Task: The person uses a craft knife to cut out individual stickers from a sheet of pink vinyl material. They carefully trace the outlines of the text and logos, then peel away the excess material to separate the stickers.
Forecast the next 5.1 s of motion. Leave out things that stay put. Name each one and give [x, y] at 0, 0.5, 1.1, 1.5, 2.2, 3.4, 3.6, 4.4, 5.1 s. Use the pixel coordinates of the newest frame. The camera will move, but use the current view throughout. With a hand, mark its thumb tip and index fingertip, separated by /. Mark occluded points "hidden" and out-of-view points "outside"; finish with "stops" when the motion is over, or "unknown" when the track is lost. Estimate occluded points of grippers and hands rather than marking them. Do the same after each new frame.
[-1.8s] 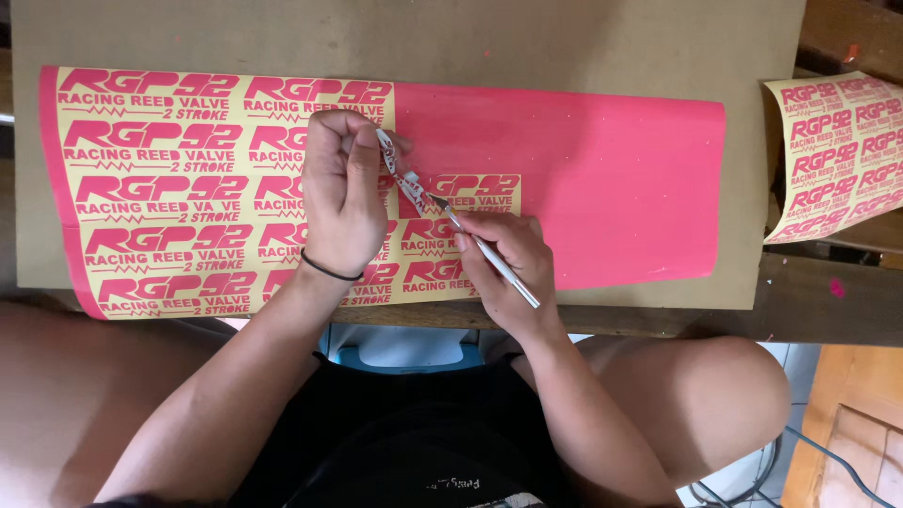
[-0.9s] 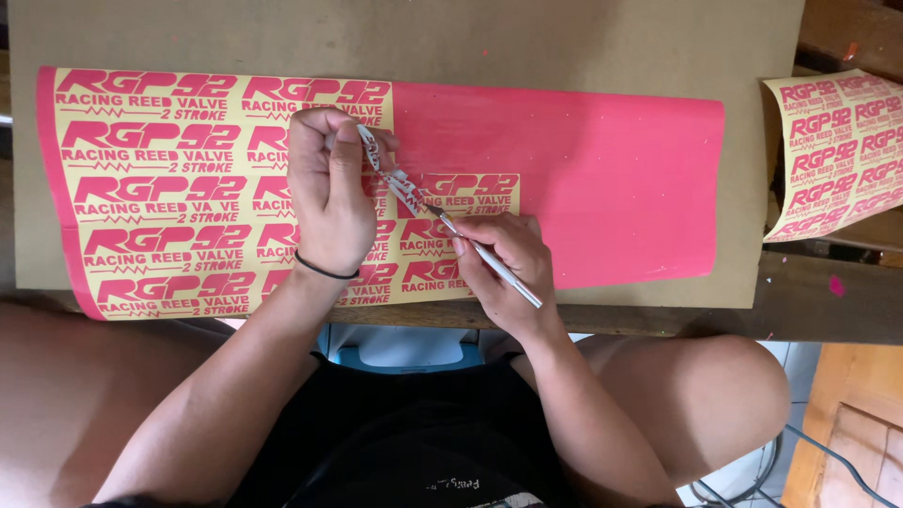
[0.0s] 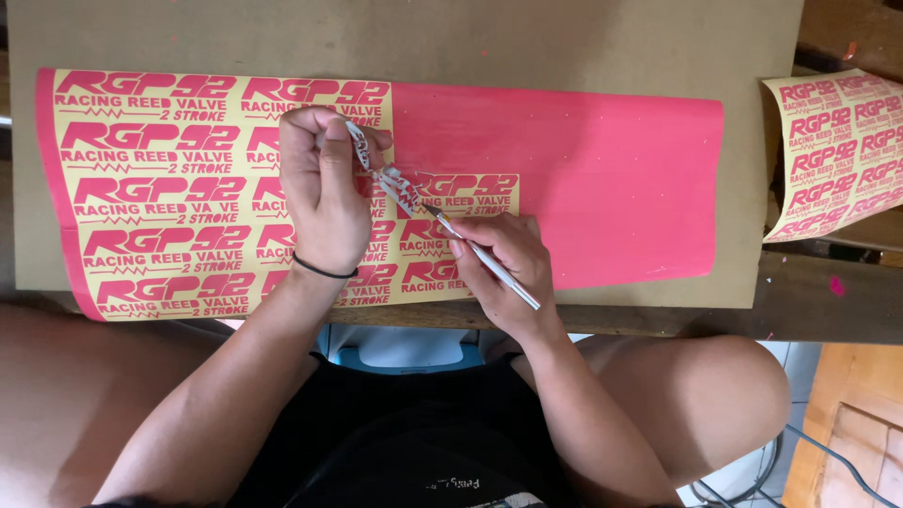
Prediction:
silver craft knife: [484, 258] [482, 256] [476, 259] [476, 255] [473, 256] [476, 252] [481, 250] [507, 243] [719, 244]
lacy white-backed vinyl strip: [378, 171] [373, 170] [367, 168] [361, 167] [346, 164] [265, 93] outside hidden hidden
left hand: [329, 123]/[346, 127] [322, 121]/[337, 121] [316, 120]/[331, 119] [311, 118]/[324, 114] [287, 114]/[294, 107] [180, 48]/[196, 55] outside outside [611, 130]/outside
right hand: [454, 244]/[452, 224] [453, 241]/[451, 224] [448, 246]/[443, 227] [448, 243]/[443, 224] [454, 252]/[440, 222] [456, 249]/[448, 227] [460, 248]/[451, 227] [491, 227]/[479, 203] [738, 265]/[744, 204]

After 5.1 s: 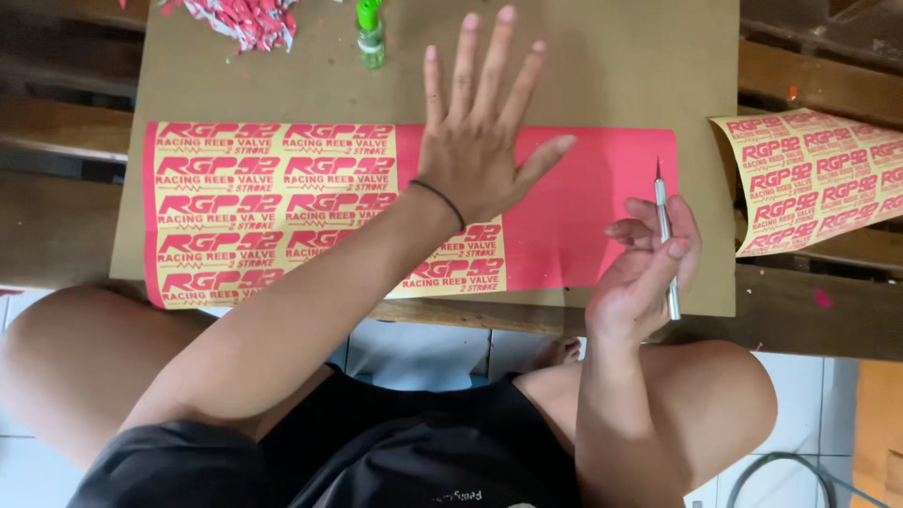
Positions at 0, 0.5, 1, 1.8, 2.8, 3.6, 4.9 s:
silver craft knife: [666, 240] hidden hidden [573, 204] [570, 202] [584, 201] [533, 211]
small green bottle: [370, 37] [370, 37] [370, 37] [370, 37] [355, 4] [413, 42] [411, 55]
left hand: [567, 152]/[536, 61] [546, 213]/[523, 140] [547, 216]/[526, 143] [433, 143]/[404, 100] outside [419, 72]/[401, 15] [511, 217]/[488, 174]
right hand: [682, 254]/[682, 207] [637, 422]/[660, 431] unknown

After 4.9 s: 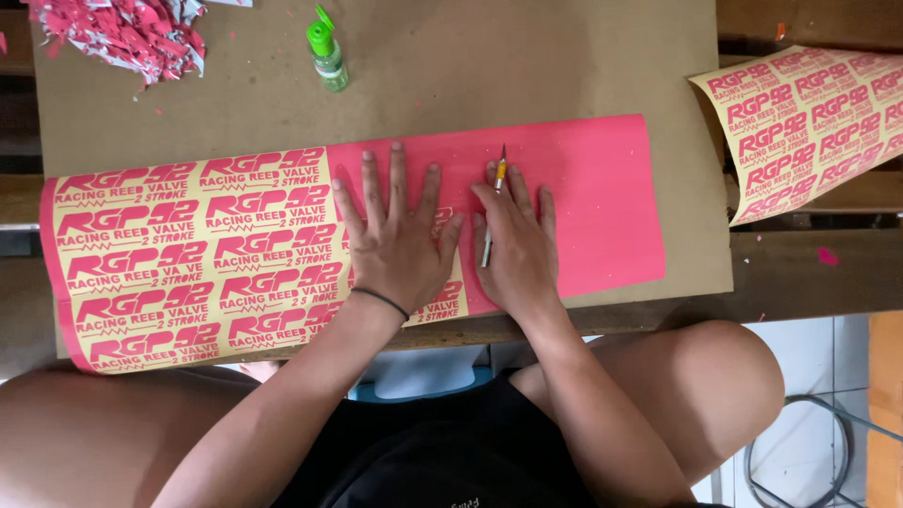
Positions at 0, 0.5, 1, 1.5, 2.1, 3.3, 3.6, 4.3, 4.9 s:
left hand: [470, 221]/[440, 173] [453, 225]/[422, 178] [420, 222]/[373, 176] [459, 227]/[422, 180] [449, 210]/[412, 165] [393, 236]/[367, 197] [375, 222]/[330, 186] [464, 226]/[446, 180] [452, 236]/[430, 192]

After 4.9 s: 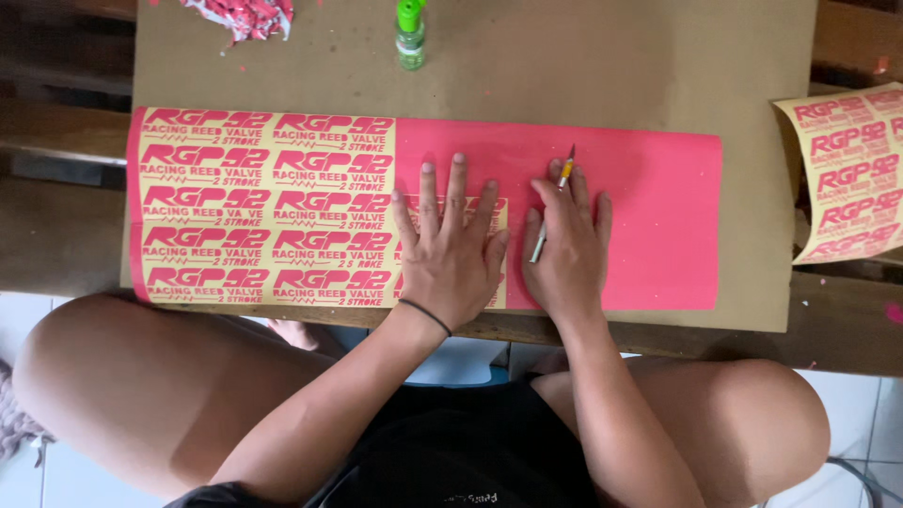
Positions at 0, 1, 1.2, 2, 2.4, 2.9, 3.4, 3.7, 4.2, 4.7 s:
silver craft knife: [553, 205] [552, 203] [551, 202] [552, 201] [551, 203] [549, 201] [552, 201] [552, 200] [588, 209] [551, 225]
left hand: [505, 229]/[489, 181] [519, 207]/[505, 162] [522, 206]/[511, 162] [484, 224]/[466, 184] [426, 205]/[394, 162] [509, 200]/[488, 154] [499, 225]/[489, 182] [431, 219]/[411, 172] [433, 222]/[410, 173] [485, 228]/[461, 177]
right hand: [533, 213]/[532, 184] [532, 213]/[533, 183] [533, 213]/[534, 182] [532, 212]/[532, 183] [532, 211]/[532, 183] [533, 213]/[533, 182] [534, 211]/[534, 181] [532, 211]/[533, 183] [565, 208]/[566, 173] [532, 216]/[535, 186]

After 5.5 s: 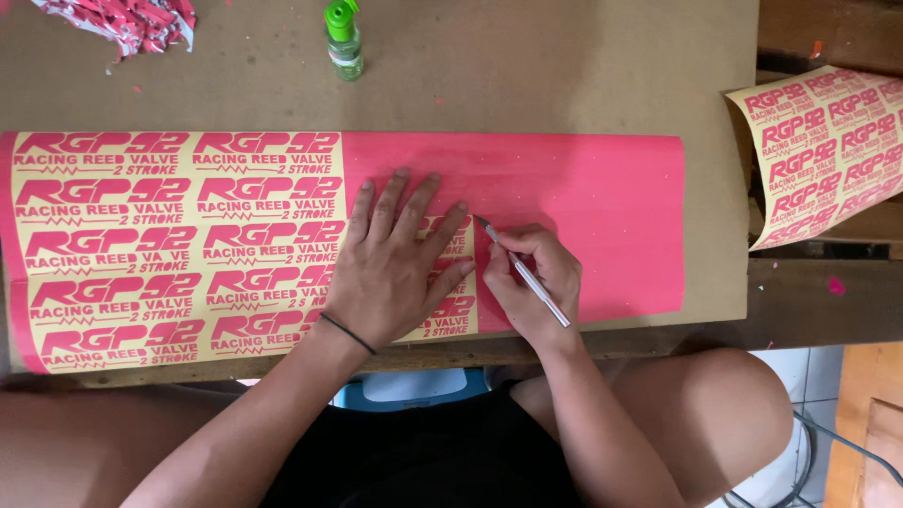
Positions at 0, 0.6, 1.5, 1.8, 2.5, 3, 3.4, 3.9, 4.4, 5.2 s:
silver craft knife: [525, 272] [521, 269] [531, 257] [542, 265] [547, 236] [526, 216] stops
small green bottle: [344, 42] [344, 42] outside [328, 2] [332, 31] stops
left hand: [473, 266]/[459, 207] [471, 256]/[463, 205] outside [343, 28]/outside [463, 233]/[414, 166] [493, 226]/[471, 177] [454, 219]/[407, 163] [498, 226]/[482, 174] [432, 231]/[377, 179] [495, 249]/[472, 187]
right hand: [494, 251]/[500, 242] [496, 246]/[497, 240] [501, 243]/[506, 233] [519, 231]/[525, 219] [532, 211]/[526, 198] [516, 211]/[513, 183] stops

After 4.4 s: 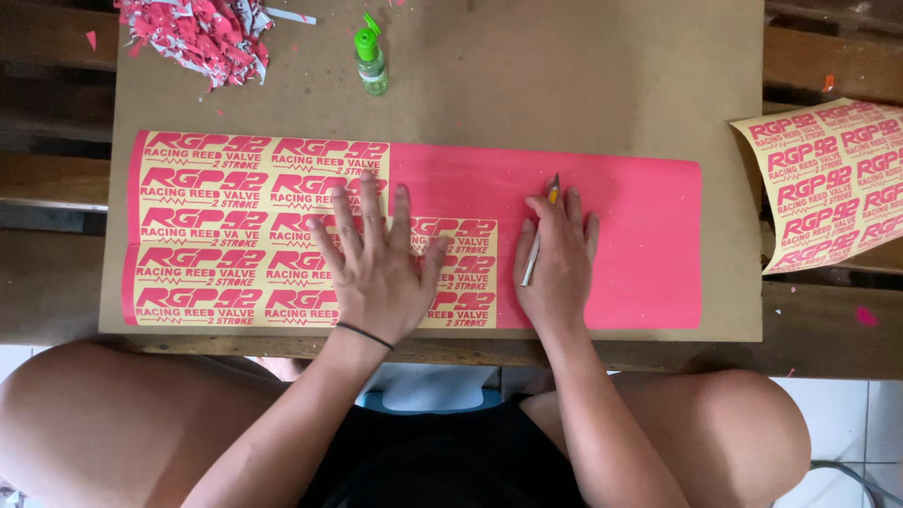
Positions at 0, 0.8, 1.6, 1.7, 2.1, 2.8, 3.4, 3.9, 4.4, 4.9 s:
silver craft knife: [540, 231] [543, 231] [541, 271] [539, 270] [545, 266] [535, 264] [567, 244] [538, 262] [531, 251] [527, 247]
small white-backed vinyl flap: hidden hidden hidden hidden [495, 218] [488, 210] [479, 201] [480, 205] [465, 210] [465, 210]
left hand: [450, 236]/[406, 191] [506, 256]/[489, 201] [482, 246]/[470, 226] [481, 247]/[469, 222] [492, 231]/[476, 210] [475, 208]/[471, 210] [462, 201]/[459, 209] [465, 204]/[454, 211] [446, 205]/[439, 214] [446, 202]/[438, 209]
right hand: [528, 225]/[527, 202] [530, 221]/[531, 199] [518, 249]/[518, 239] [517, 249]/[516, 238] [523, 249]/[519, 235] [510, 244]/[510, 232] [530, 231]/[530, 214] [514, 243]/[515, 233] [512, 234]/[513, 223] [507, 233]/[508, 218]

